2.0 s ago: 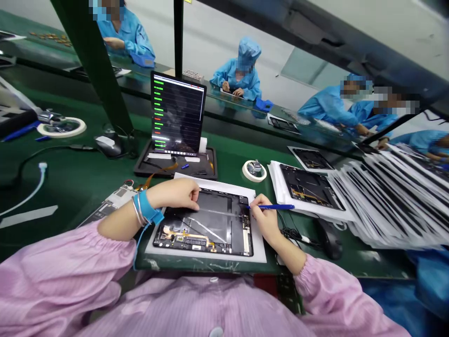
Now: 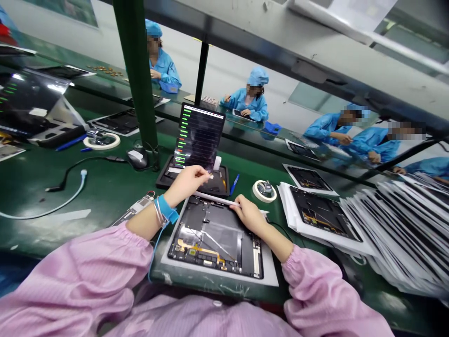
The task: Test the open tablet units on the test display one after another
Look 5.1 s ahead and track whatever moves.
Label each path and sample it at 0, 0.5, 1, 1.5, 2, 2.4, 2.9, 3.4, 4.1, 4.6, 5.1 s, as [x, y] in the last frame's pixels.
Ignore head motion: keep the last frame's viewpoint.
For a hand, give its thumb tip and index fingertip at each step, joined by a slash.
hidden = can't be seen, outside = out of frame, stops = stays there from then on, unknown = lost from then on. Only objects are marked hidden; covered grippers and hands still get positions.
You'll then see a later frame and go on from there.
open tablet chassis on white foam sheet: [217, 237] [258, 148] [249, 150] stops
open tablet chassis on white foam sheet: [309, 179] [309, 179] [298, 173] [297, 171] [296, 169] [296, 169] [251, 201] [221, 233] [213, 238] stops
orange flex ribbon cable: [208, 175] [208, 180] [208, 193] [204, 198] [204, 195] [201, 179] [197, 173] [200, 189] hidden hidden hidden
left hand: [211, 177]/[208, 181] [213, 182]/[212, 184] [212, 191]/[213, 194] [216, 193]/[215, 198] [216, 193]/[215, 196] [209, 180]/[207, 183] [200, 175]/[201, 177] [204, 191]/[204, 194] [200, 219]/[203, 223] [200, 220]/[204, 223] [204, 221]/[203, 223]
right hand: [231, 206]/[235, 208] [270, 151]/[270, 154] [296, 170]/[299, 169] unknown

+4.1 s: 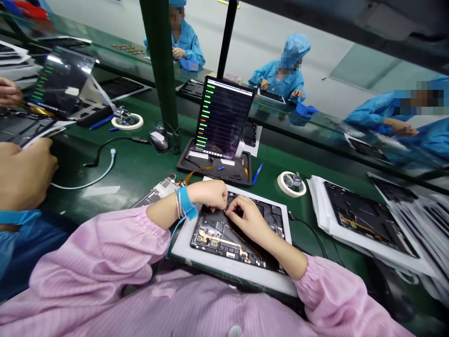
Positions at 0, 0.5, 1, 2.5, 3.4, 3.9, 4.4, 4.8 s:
open tablet chassis on white foam sheet: [237, 232] [238, 232] [239, 233] [245, 232] [247, 234] [251, 241] [247, 235] [247, 235]
left hand: [221, 209]/[224, 212] [221, 210]/[224, 213] [225, 211]/[224, 212] [263, 205]/[257, 200] [269, 207]/[262, 204] [273, 206]/[261, 205] [271, 206]/[259, 206] [270, 206]/[257, 207]
right hand: [228, 211]/[230, 213] [229, 212]/[230, 213] [231, 210]/[232, 212] [304, 243]/[297, 246] [301, 248]/[290, 242] [297, 253]/[288, 243] [308, 251]/[301, 245] [303, 247]/[294, 246]

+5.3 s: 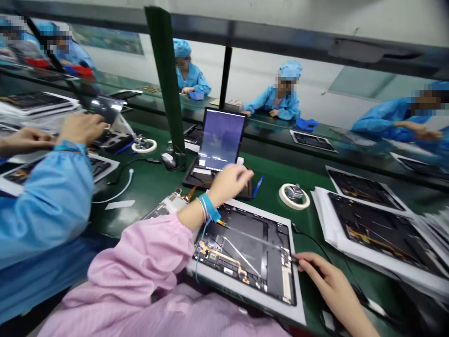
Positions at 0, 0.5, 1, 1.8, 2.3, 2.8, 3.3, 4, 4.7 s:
black test cable with plug: [295, 257] [294, 257] [296, 259] [294, 258] [295, 259] [295, 259] [290, 255] [299, 267] hidden
black adapter cable with angled plug: [295, 227] [295, 227] [295, 227] [295, 227] [295, 227] [295, 227] [295, 227] [295, 227] [298, 247]
left hand: [245, 176]/[243, 178] [202, 164]/[198, 162] [209, 166]/[208, 154] [218, 171]/[220, 157] [220, 171]/[223, 157] [222, 165]/[227, 153] [223, 164]/[227, 153] [267, 222]/[255, 226] [266, 221]/[253, 224]
right hand: [300, 260]/[293, 256] [300, 262]/[294, 257] [300, 263]/[295, 257] [300, 263]/[295, 257] [301, 264]/[295, 257] [300, 263]/[294, 258] [295, 263]/[290, 255] [300, 283]/[295, 267] [305, 241]/[294, 224]

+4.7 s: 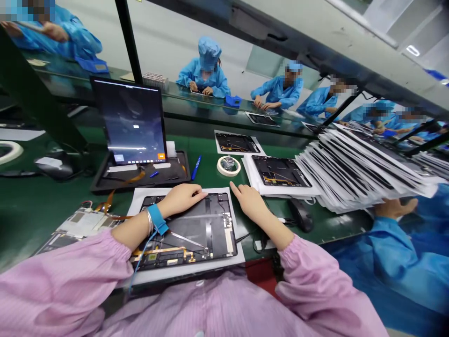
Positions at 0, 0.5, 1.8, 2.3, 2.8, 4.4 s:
black adapter cable with angled plug: [234, 205] [236, 218] [237, 218] [237, 218] [237, 218] [230, 212]
right hand: [241, 197]/[232, 187] [236, 216]/[237, 216] [297, 211]/[297, 202] unknown

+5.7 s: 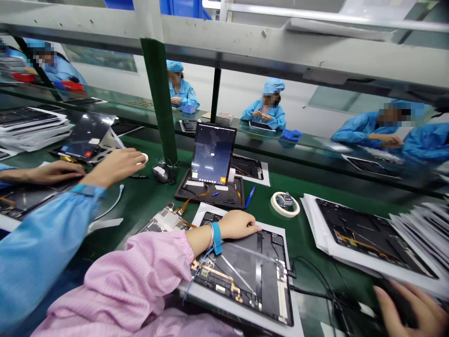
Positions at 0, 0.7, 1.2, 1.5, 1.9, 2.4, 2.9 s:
open tablet chassis on white foam sheet: [242, 267] [231, 260] stops
blue pen: [250, 197] [250, 197] [323, 227] [305, 247] [310, 255] [305, 253] [255, 210]
orange flex ribbon cable: [201, 231] [201, 231] [201, 231] [201, 231] [219, 238] stops
left hand: [261, 229]/[251, 230] [239, 185]/[238, 186] [195, 174]/[189, 172] [218, 193]/[213, 192] [224, 243]/[218, 236] [218, 239]/[214, 240] [217, 237]/[216, 241]

